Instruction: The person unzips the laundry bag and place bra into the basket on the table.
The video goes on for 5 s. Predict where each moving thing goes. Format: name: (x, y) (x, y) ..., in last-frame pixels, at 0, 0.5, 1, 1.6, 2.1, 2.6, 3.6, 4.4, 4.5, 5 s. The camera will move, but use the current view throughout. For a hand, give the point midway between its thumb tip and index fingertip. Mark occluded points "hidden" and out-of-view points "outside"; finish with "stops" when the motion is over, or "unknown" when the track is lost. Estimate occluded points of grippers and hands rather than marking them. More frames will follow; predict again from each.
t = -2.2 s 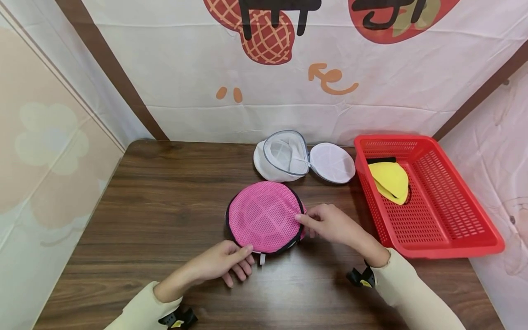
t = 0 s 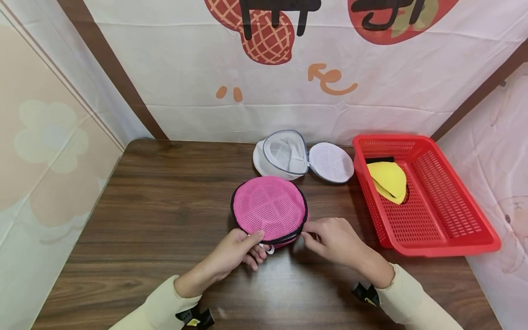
pink mesh laundry bag: (269, 211) (269, 211) (270, 212) (273, 211) (278, 211) (279, 211) (281, 212) (283, 210) stops
left hand: (255, 243) (256, 244) (255, 246) (254, 247) (250, 241) (244, 226) (252, 245) (267, 242) stops
right hand: (297, 238) (299, 236) (305, 226) (310, 213) (316, 225) (311, 238) (295, 253) (286, 252) stops

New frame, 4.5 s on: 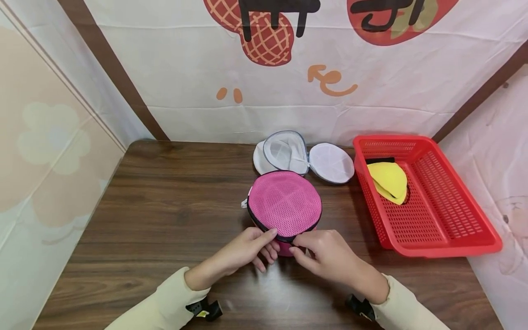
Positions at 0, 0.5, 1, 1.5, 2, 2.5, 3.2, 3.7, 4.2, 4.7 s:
right hand: (284, 252) (282, 252) (286, 252) (286, 251) (296, 250) (312, 244) (325, 227) (326, 216) (323, 206) (322, 207)

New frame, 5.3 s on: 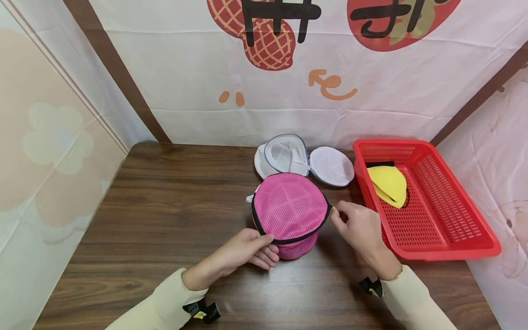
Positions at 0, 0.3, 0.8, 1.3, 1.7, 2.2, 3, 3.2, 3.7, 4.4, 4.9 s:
left hand: (265, 246) (265, 242) (264, 242) (267, 243) (271, 243) (278, 241) (282, 243) (283, 244) stops
right hand: (325, 213) (328, 218) (328, 227) (327, 236) (322, 241) (313, 251) (305, 257) stops

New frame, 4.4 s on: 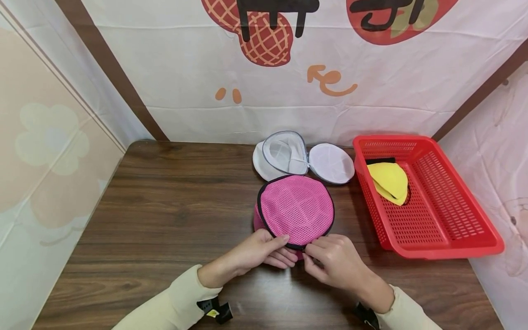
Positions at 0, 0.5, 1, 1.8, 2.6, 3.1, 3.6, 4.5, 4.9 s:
right hand: (301, 258) (302, 256) (309, 253) (324, 243) (336, 224) (336, 225) (335, 226) (336, 237) (334, 242)

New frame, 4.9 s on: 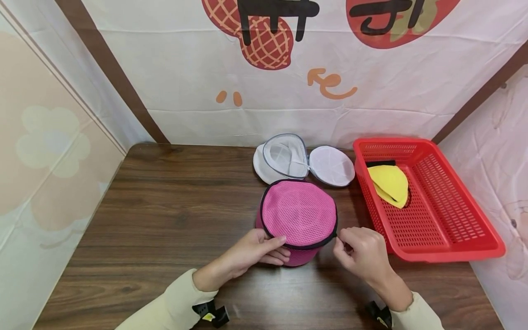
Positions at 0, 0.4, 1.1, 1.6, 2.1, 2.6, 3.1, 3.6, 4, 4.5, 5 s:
right hand: (335, 245) (329, 252) (317, 259) (303, 262) (297, 262) (298, 262) (299, 262) (301, 259) (306, 258) (314, 255) (322, 250)

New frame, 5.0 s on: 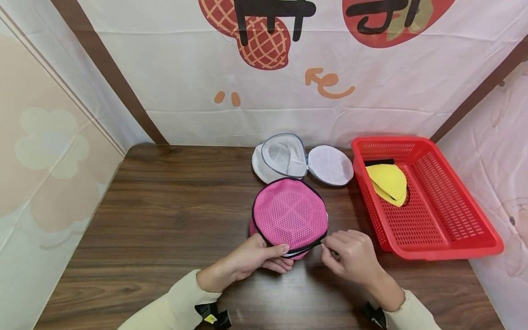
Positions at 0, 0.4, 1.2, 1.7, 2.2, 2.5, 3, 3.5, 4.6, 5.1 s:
left hand: (280, 252) (278, 253) (277, 253) (264, 241) (252, 227) (252, 225) (254, 236) (259, 239) (256, 238) (252, 235)
right hand: (320, 249) (326, 241) (324, 239) (326, 236) (323, 227) (311, 229) (276, 244) (270, 246) (275, 240) (289, 226)

